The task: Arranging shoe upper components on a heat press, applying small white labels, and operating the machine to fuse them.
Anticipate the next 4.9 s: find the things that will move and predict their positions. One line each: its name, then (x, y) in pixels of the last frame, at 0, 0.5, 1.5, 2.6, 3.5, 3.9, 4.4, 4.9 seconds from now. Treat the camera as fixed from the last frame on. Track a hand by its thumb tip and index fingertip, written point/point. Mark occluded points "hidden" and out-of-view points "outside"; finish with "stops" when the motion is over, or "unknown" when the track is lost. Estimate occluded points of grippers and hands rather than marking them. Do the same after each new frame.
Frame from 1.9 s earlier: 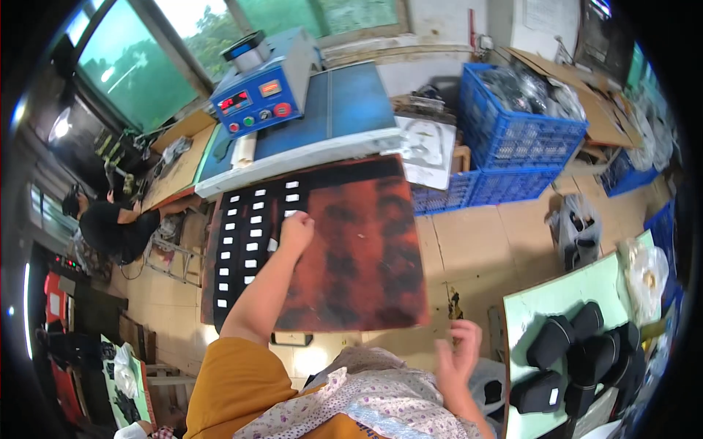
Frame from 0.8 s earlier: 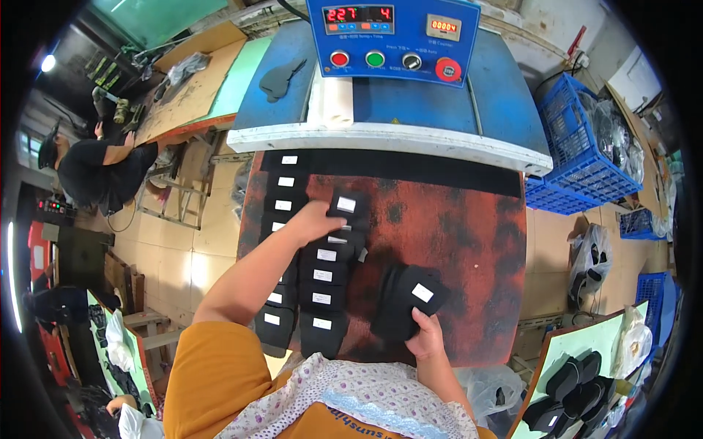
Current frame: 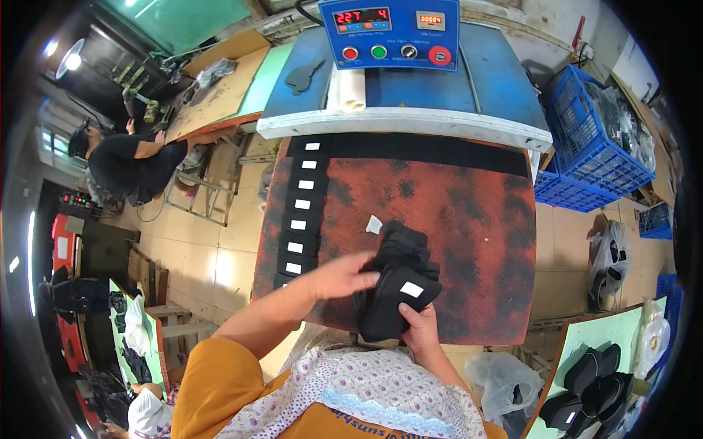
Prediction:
stack of black shoe pieces: (398, 291) (368, 289) (365, 254) (390, 269) (510, 413) outside outside outside
thin rubber band: hidden hidden hidden hidden hidden hidden (561, 394) outside
left hand: (373, 279)/(378, 255) (315, 170)/(307, 166) (315, 222)/(338, 209) (365, 267)/(389, 230) (521, 401)/(547, 375) (551, 402)/(554, 391) (561, 394)/(560, 392) outside
right hand: (398, 307)/(404, 286) (375, 305)/(375, 285) (362, 291)/(372, 260) (390, 295)/(416, 246) (503, 421)/(519, 405) outside outside outside

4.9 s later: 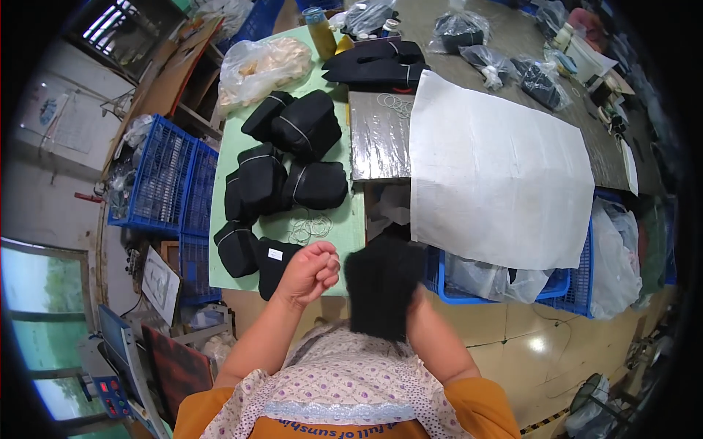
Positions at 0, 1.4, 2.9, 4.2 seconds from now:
stack of black shoe pieces: (275, 267) (285, 264) (184, 392) (170, 342)
left hand: (330, 257)/(339, 254) (277, 269)/(271, 269) outside (166, 351)/(168, 352)
right hand: (375, 284)/(367, 267) (335, 265)/(350, 253) (189, 377)/(195, 379) (176, 333)/(181, 330)

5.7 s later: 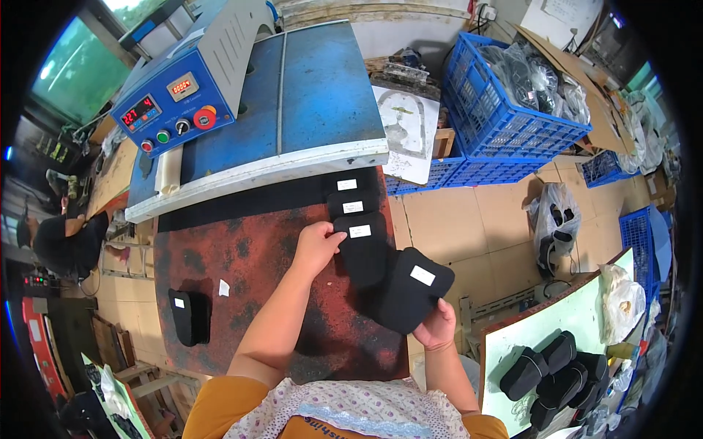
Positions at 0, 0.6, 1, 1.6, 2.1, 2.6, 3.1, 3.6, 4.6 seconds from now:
stack of black shoe pieces: (411, 291) (423, 296) (407, 309) (410, 322) (414, 334) (442, 352) (441, 361) (376, 330) (319, 279)
black labelled shoe piece: (364, 250) (361, 231) stops
black labelled shoe piece: hidden (371, 272) (365, 254) stops
black labelled shoe piece: hidden hidden (389, 311) (370, 280) stops
black labelled shoe piece: hidden hidden hidden (387, 329) (373, 303) stops
black labelled shoe piece: hidden hidden hidden hidden (386, 353) (374, 335) (375, 328) stops
black labelled shoe piece: hidden hidden hidden hidden hidden (430, 357) (377, 355) stops
left hand: (342, 236)/(337, 240) (349, 255)/(347, 253) (370, 291)/(368, 278) (370, 306)/(370, 295) (375, 327)/(373, 314) (356, 306)/(351, 301) (359, 333)/(356, 326) (355, 334)/(347, 327) (304, 276)/(296, 272)
right hand: (442, 299)/(420, 281) (456, 294)/(431, 282) (422, 305)/(407, 292) (430, 318)/(411, 304) (420, 333)/(413, 318) (457, 352)/(460, 339) (477, 367)/(459, 348) (407, 323)/(384, 311) (333, 279)/(334, 266)

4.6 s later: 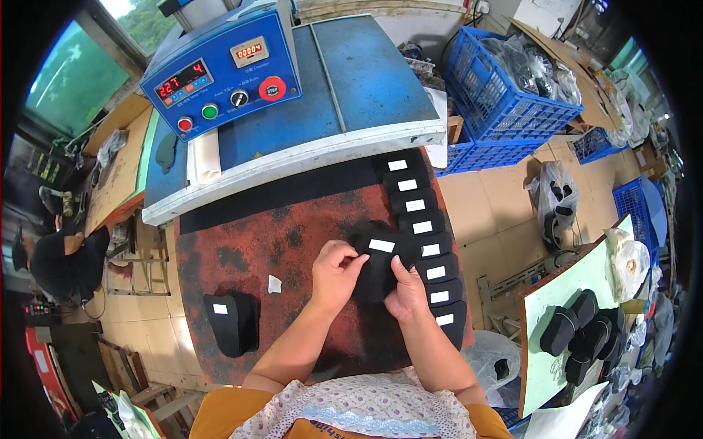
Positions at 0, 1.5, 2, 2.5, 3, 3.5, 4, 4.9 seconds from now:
stack of black shoe pieces: (379, 261) (407, 262) (416, 260) (396, 274) (418, 280) hidden hidden hidden
small stack of black shoe pieces: (231, 322) (231, 322) (231, 322) (231, 322) (231, 322) (231, 322) (231, 319) (339, 326)
black labelled shoe piece: hidden (348, 219) (346, 203) stops
black labelled shoe piece: hidden hidden hidden hidden (362, 267) (358, 250) stops
left hand: (362, 260)/(353, 257) (324, 201)/(312, 196) (331, 222)/(324, 219) (354, 256)/(351, 250) (337, 248)/(333, 251) (349, 269)/(339, 263) (222, 325)/(204, 316) (336, 347)/(315, 323)
right hand: (394, 258)/(391, 246) (445, 254)/(419, 240) (455, 254)/(431, 240) (428, 263)/(408, 256) (445, 269)/(434, 260) (406, 284)/(399, 274) (366, 337)/(361, 328) (363, 317)/(333, 315)

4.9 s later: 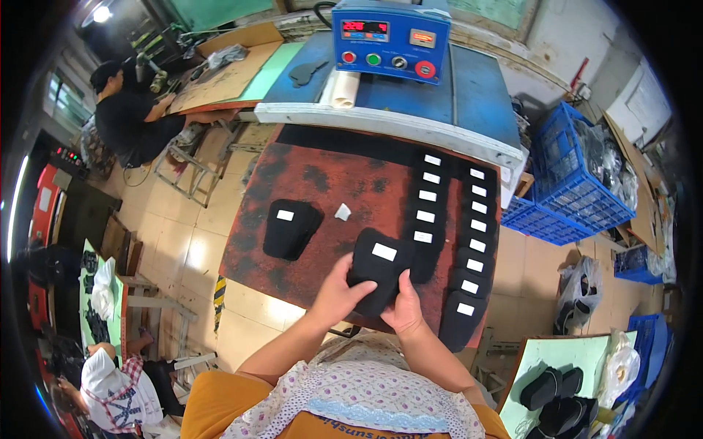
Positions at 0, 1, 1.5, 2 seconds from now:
small stack of black shoe pieces: (379, 271) (432, 315) (432, 319) (454, 321)
black labelled shoe piece: hidden (428, 289) (419, 262) (419, 262)
black labelled shoe piece: hidden hidden (429, 318) (402, 297)
left hand: (370, 284)/(362, 257) (410, 272)/(406, 271) (410, 280)/(402, 269) (391, 273)/(387, 267)
right hand: (405, 270)/(377, 261) (456, 306)/(441, 294) (456, 315)/(448, 302) (472, 317)/(465, 305)

